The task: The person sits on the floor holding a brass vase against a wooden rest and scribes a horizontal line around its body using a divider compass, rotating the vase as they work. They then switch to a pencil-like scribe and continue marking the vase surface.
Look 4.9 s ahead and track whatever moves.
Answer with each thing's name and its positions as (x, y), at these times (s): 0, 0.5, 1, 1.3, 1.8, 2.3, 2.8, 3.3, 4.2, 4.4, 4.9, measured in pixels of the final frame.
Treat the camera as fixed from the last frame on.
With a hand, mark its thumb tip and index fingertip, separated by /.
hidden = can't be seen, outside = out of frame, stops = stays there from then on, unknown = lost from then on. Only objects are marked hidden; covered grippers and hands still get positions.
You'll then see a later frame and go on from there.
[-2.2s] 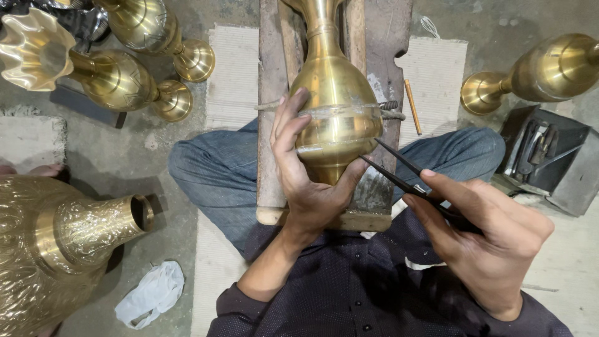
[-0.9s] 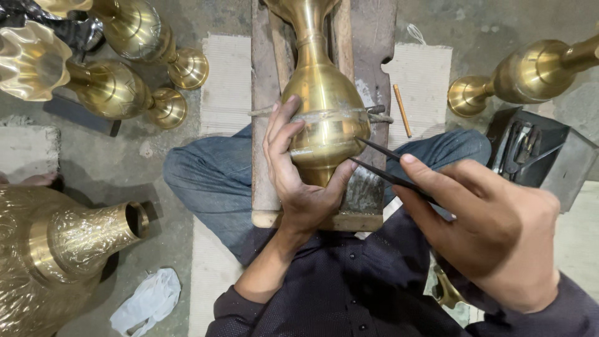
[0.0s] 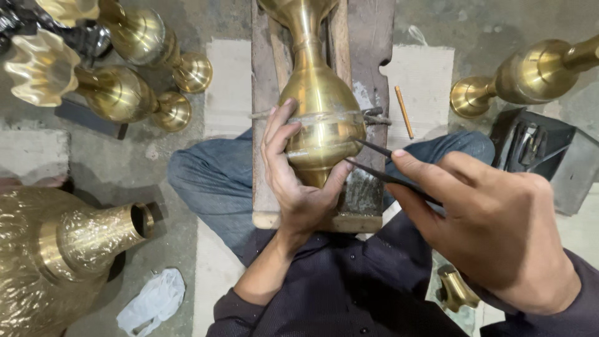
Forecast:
black divider compass: (399, 172) (414, 155) (412, 156) (412, 155) (412, 158) (413, 156) (376, 147) (383, 146) (381, 150) stops
left hand: (350, 159)/(296, 124) (353, 143)/(305, 93) (353, 143)/(302, 98) (355, 143)/(304, 98) (355, 144)/(307, 100) (358, 143)/(312, 99) (361, 180)/(272, 109) (361, 201)/(269, 113) (363, 199)/(276, 113) stops
right hand: (396, 196)/(399, 158) (412, 180)/(419, 137) (415, 185)/(417, 140) (410, 181)/(416, 139) (416, 189)/(419, 145) (415, 187)/(414, 142) (451, 181)/(399, 144) (443, 184)/(404, 142) (422, 178)/(390, 145) (428, 176)/(390, 140) (425, 188)/(389, 146)

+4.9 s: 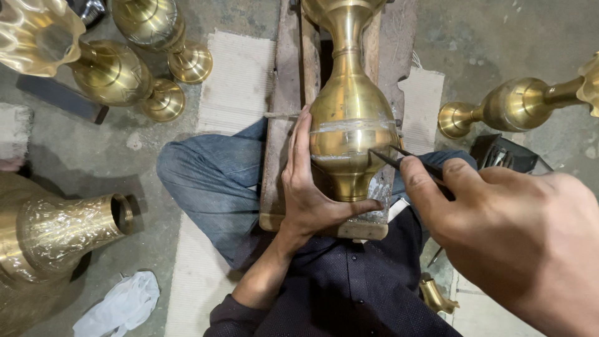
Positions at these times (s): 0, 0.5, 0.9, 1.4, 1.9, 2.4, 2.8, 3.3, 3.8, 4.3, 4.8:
plain brass vase: (351, 96) (349, 96) (340, 100) (334, 102) (336, 103) (343, 100) (336, 98) (343, 94) stops
black divider compass: (409, 164) (417, 162) (418, 151) (410, 159) (408, 161) (417, 139) (403, 138) (420, 137) (416, 138) (439, 146) (442, 149)
left hand: (382, 208)/(304, 117) (377, 205)/(303, 115) (359, 205)/(299, 121) (355, 207)/(295, 122) (359, 212)/(292, 123) (359, 209)/(304, 120) (357, 209)/(286, 124) (354, 195)/(290, 124) (363, 196)/(305, 123) (357, 202)/(293, 126) (358, 201)/(296, 123)
right hand: (450, 200)/(416, 159) (427, 190)/(419, 149) (448, 158)/(401, 150) (436, 159)/(402, 151) (436, 157)/(405, 151) (437, 149)/(415, 142) (387, 147)/(384, 146) (406, 143)/(400, 141) (401, 149)/(394, 146) (424, 152)/(413, 150) (428, 155)/(417, 152)

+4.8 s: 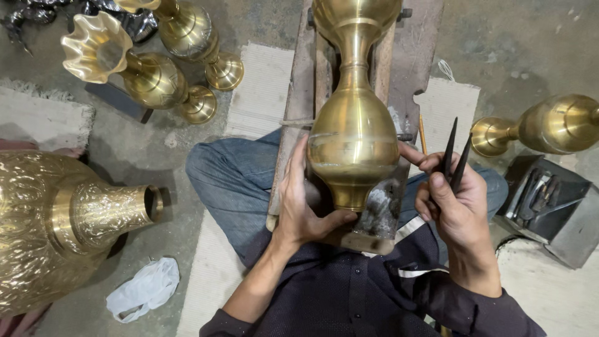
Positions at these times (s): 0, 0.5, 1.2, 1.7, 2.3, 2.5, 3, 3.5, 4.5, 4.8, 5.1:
black divider compass: (453, 168) (490, 178) (468, 175) (449, 214) (428, 226) (426, 226) (426, 227) (424, 227) (423, 209) stops
left hand: (359, 214)/(304, 133) (347, 195)/(293, 127) (400, 201)/(394, 180) (385, 209)/(388, 194) (372, 204)/(387, 191) stops
right hand: (437, 173)/(427, 169) (470, 186)/(460, 179) (462, 192)/(469, 147) (440, 224)/(465, 190) (422, 237)/(437, 208) (419, 236)/(434, 208) (419, 235)/(434, 207) (418, 240)/(429, 210) (421, 239)/(427, 194) (424, 237)/(425, 193) (424, 235)/(429, 196)

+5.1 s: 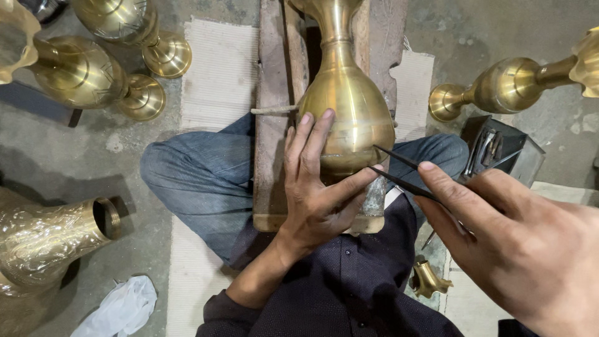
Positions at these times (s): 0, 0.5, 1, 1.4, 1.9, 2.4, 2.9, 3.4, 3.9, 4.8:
black divider compass: (419, 182) (421, 182) (445, 163) (443, 164) (441, 165) (417, 154) (400, 154) (406, 152) (407, 152) hidden
left hand: (367, 184)/(380, 168) (368, 183)/(378, 170) (370, 167)/(394, 140) (378, 170)/(395, 147) (377, 168)/(396, 148) (382, 176)/(323, 128) (389, 197)/(285, 115) (387, 201)/(285, 112) (387, 202)/(289, 114) (310, 164)/(301, 158)
right hand: (424, 207)/(428, 169) (427, 209)/(428, 167) (446, 184)/(451, 137) (444, 188)/(448, 139) (444, 188)/(447, 141) (440, 185)/(431, 145) (457, 196)/(415, 151) (460, 199)/(420, 150) (467, 207)/(435, 163) (502, 200)/(503, 187)

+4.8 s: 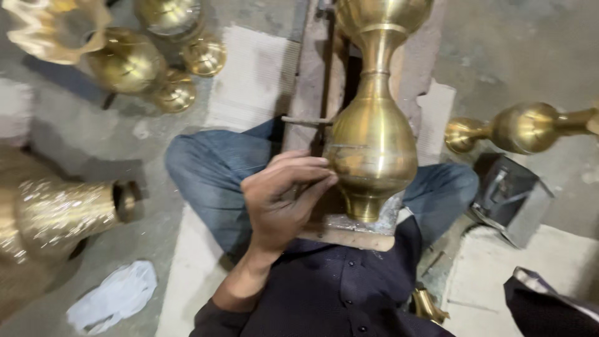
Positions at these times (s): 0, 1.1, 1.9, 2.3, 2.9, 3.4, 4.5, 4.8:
black divider compass: hidden (512, 215) (465, 203) (465, 203) (464, 204) (459, 202) (420, 187) (422, 186)
left hand: (335, 179)/(328, 172) (401, 213)/(400, 196) (390, 201)/(415, 180) (388, 198)/(416, 181) (391, 196)/(415, 181) (392, 205)/(393, 178) (391, 228)/(324, 132) (390, 227)/(323, 131)
right hand: (511, 237)/(513, 224) (492, 226)/(517, 203) (460, 216)/(470, 188) (460, 216)/(470, 188) (461, 216)/(470, 185) (460, 222)/(463, 185) (471, 244)/(439, 190) (462, 233)/(437, 186)

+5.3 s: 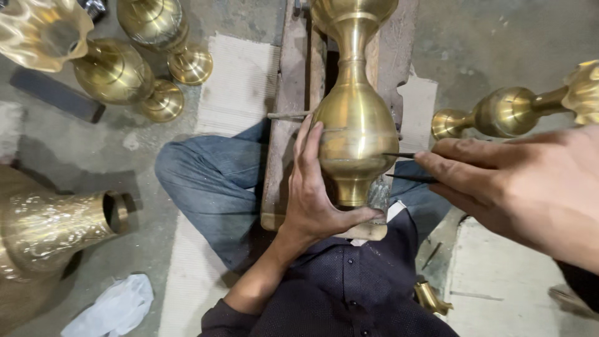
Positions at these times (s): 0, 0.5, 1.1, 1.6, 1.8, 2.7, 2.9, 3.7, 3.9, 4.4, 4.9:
plain brass vase: (353, 105) (348, 108) (344, 110) (343, 112) (345, 110) (348, 102) (347, 101) (359, 99) (360, 102) (345, 108) (339, 106)
black divider compass: (416, 167) (408, 163) hidden hidden hidden (428, 194) (430, 194) (427, 200) (409, 215) (434, 243) (427, 236)
left hand: (382, 216)/(313, 123) (369, 205)/(304, 129) (357, 208)/(305, 133) (357, 198)/(301, 135) (364, 204)/(301, 129) (368, 182)/(305, 118) (368, 178)/(308, 113) (346, 125)/(323, 84) (364, 174)/(323, 113) (347, 198)/(296, 138) (339, 205)/(299, 152)
right hand: (435, 192)/(423, 162) (444, 173)/(398, 156) (435, 170)/(399, 161) (429, 165)/(410, 163) (431, 174)/(433, 162) (411, 213)/(420, 181) (412, 207)/(421, 179) (418, 203)/(432, 192) (399, 216)/(414, 203) (428, 235)/(425, 232) (414, 231)/(422, 229)

